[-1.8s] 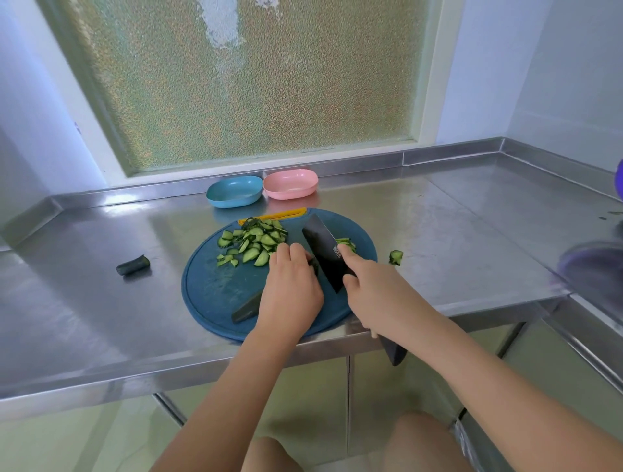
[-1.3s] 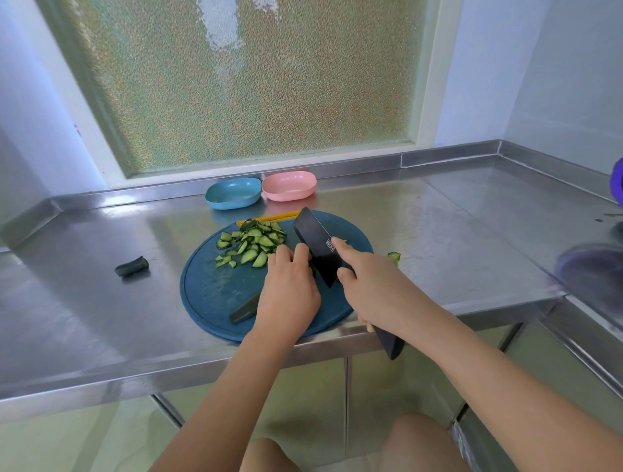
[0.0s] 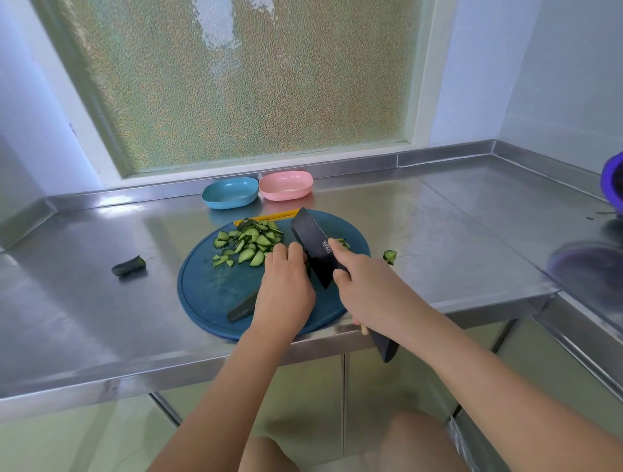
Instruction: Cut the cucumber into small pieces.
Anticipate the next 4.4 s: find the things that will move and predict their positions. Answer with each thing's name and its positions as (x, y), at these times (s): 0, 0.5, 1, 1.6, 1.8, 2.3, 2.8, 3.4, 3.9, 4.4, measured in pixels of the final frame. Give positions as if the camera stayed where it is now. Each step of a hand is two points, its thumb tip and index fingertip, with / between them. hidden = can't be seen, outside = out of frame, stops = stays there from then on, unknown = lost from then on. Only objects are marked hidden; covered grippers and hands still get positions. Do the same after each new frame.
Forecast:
black kitchen knife: (327, 262) (317, 268) (328, 265) (324, 263) (318, 271) (328, 260) (322, 264) (314, 271) (321, 267) (312, 267)
long cucumber half: (251, 304) (250, 306) (291, 275) (293, 275) (294, 274) (292, 277) stops
right hand: (337, 265)/(326, 230) (325, 284)/(317, 240) (335, 270)/(328, 230) (335, 270)/(323, 233) (326, 278)/(318, 237) (334, 262)/(327, 225) (329, 264)/(320, 229) (321, 284)/(318, 239) (327, 267)/(319, 232) (321, 279)/(315, 232)

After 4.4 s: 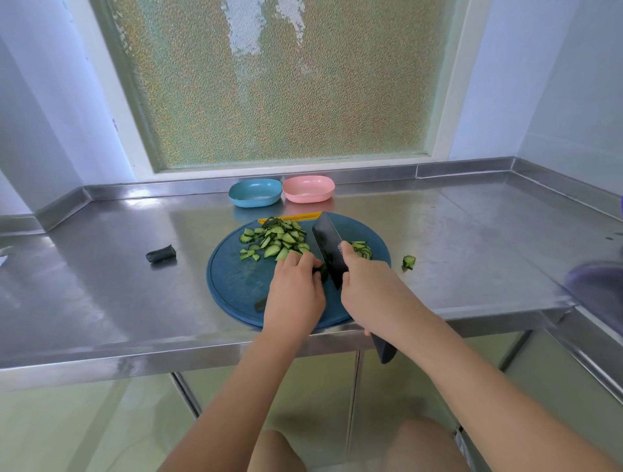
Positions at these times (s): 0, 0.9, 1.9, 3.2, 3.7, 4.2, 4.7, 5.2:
black kitchen knife: (338, 265) (366, 236) (366, 211) (400, 199) (384, 250) (350, 251) (314, 244) (326, 215)
long cucumber half: (319, 272) (306, 264) (306, 264) (306, 264) (283, 256) (286, 243) (257, 234) (251, 238)
small batch of cucumber slices: (361, 250) (361, 250) (361, 250) (361, 250) (361, 250) (332, 232) (291, 231) (297, 239)
left hand: (313, 268)/(316, 260) (300, 254)/(281, 208) (314, 239)/(299, 208) (321, 232)/(313, 222) (292, 242)/(289, 266) (279, 236)/(298, 260) (251, 234)/(272, 252) (249, 232)/(268, 252)
right hand: (346, 276)/(341, 232) (366, 238)/(364, 226) (383, 212)/(379, 204) (421, 197)/(422, 194) (396, 238)/(400, 232) (364, 238)/(368, 230) (329, 231)/(335, 226) (345, 210)/(354, 204)

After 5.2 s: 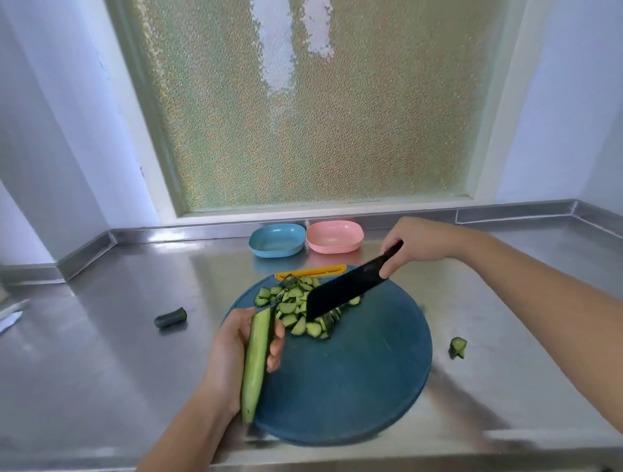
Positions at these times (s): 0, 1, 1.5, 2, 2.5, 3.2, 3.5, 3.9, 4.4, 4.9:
black kitchen knife: (355, 281) (420, 325) (430, 327) (427, 320) (418, 322) (422, 323) (420, 323) (418, 322) (412, 324) (420, 320)
long cucumber half: (256, 362) (407, 321) (405, 326) (409, 328) (404, 330) (397, 332) stops
left hand: (263, 312)/(284, 338) (401, 333)/(392, 321) (398, 316)/(399, 297) (399, 312)/(400, 291) (397, 314)/(396, 293) (396, 319)/(396, 303) (397, 315)/(394, 290) (397, 315)/(396, 290) (397, 317)/(398, 291) (398, 316)/(400, 282)
right hand: (378, 276)/(388, 270) (428, 328)/(414, 301) (438, 324)/(424, 282) (437, 322)/(422, 278) (426, 321)/(412, 283) (431, 322)/(416, 281) (431, 322)/(417, 280) (428, 323)/(411, 283) (422, 329)/(409, 290) (429, 323)/(414, 282)

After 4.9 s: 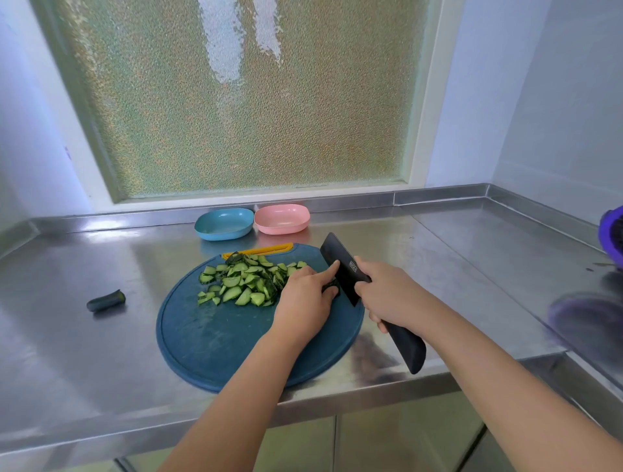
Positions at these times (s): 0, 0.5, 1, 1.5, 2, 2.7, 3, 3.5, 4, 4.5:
black kitchen knife: (353, 280) (355, 281) (352, 281) (343, 285) (347, 276) (336, 280) (346, 283) (348, 282) (345, 281) (344, 288)
left hand: (336, 280)/(337, 251) (335, 281)/(338, 250) (334, 280)/(336, 250) (331, 282)/(334, 257) (332, 280)/(334, 248) (333, 281)/(338, 260) (325, 280)/(336, 255) stops
right hand: (359, 281)/(348, 248) (365, 284)/(350, 274) (360, 286)/(348, 270) (352, 291)/(344, 261) (363, 282)/(347, 273) (338, 292)/(340, 258) (357, 288)/(343, 269) (359, 290)/(346, 280) (358, 292)/(342, 276) (351, 298)/(339, 277)

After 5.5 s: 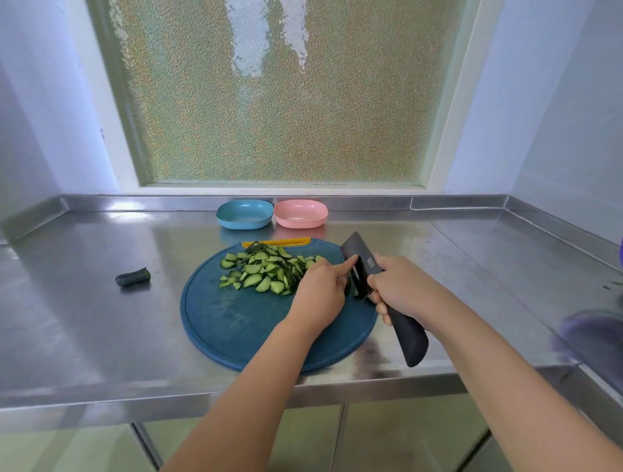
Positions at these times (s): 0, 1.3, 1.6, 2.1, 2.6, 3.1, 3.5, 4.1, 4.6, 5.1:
black kitchen knife: (368, 276) (363, 279) (363, 278) (358, 278) (362, 279) (360, 277) (351, 282) (362, 278) (359, 280) (352, 285)
left hand: (341, 272)/(356, 249) (338, 271)/(354, 253) (338, 272)/(353, 252) (338, 273)/(353, 256) (337, 272)/(352, 257) (336, 271)/(350, 255) (336, 273)/(348, 260) (332, 269)/(350, 255) (332, 268)/(348, 253) (332, 271)/(344, 259)
right hand: (377, 286)/(358, 280) (371, 290)/(356, 284) (372, 288)/(357, 281) (368, 292)/(355, 282) (372, 292)/(356, 285) (370, 292)/(354, 281) (353, 296)/(352, 268) (371, 291)/(353, 280) (368, 294)/(353, 283) (362, 300)/(352, 271)

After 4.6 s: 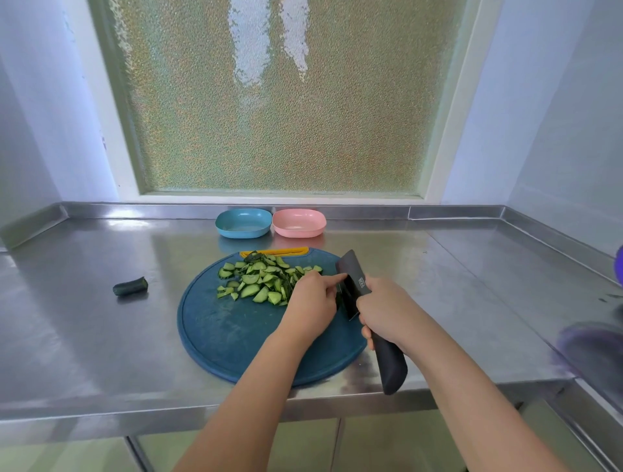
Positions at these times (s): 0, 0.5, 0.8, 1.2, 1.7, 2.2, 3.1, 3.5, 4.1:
black kitchen knife: (356, 292) (349, 297) (357, 289) (353, 291) (342, 293) (350, 291) (349, 291) (343, 297) (349, 290)
right hand: (365, 306)/(351, 294) (359, 311)/(350, 282) (365, 299)/(352, 279) (360, 303)/(347, 294) (347, 309)/(348, 280) (360, 303)/(347, 292) (359, 306)/(342, 294) (354, 312)/(349, 281) (354, 298)/(340, 296)

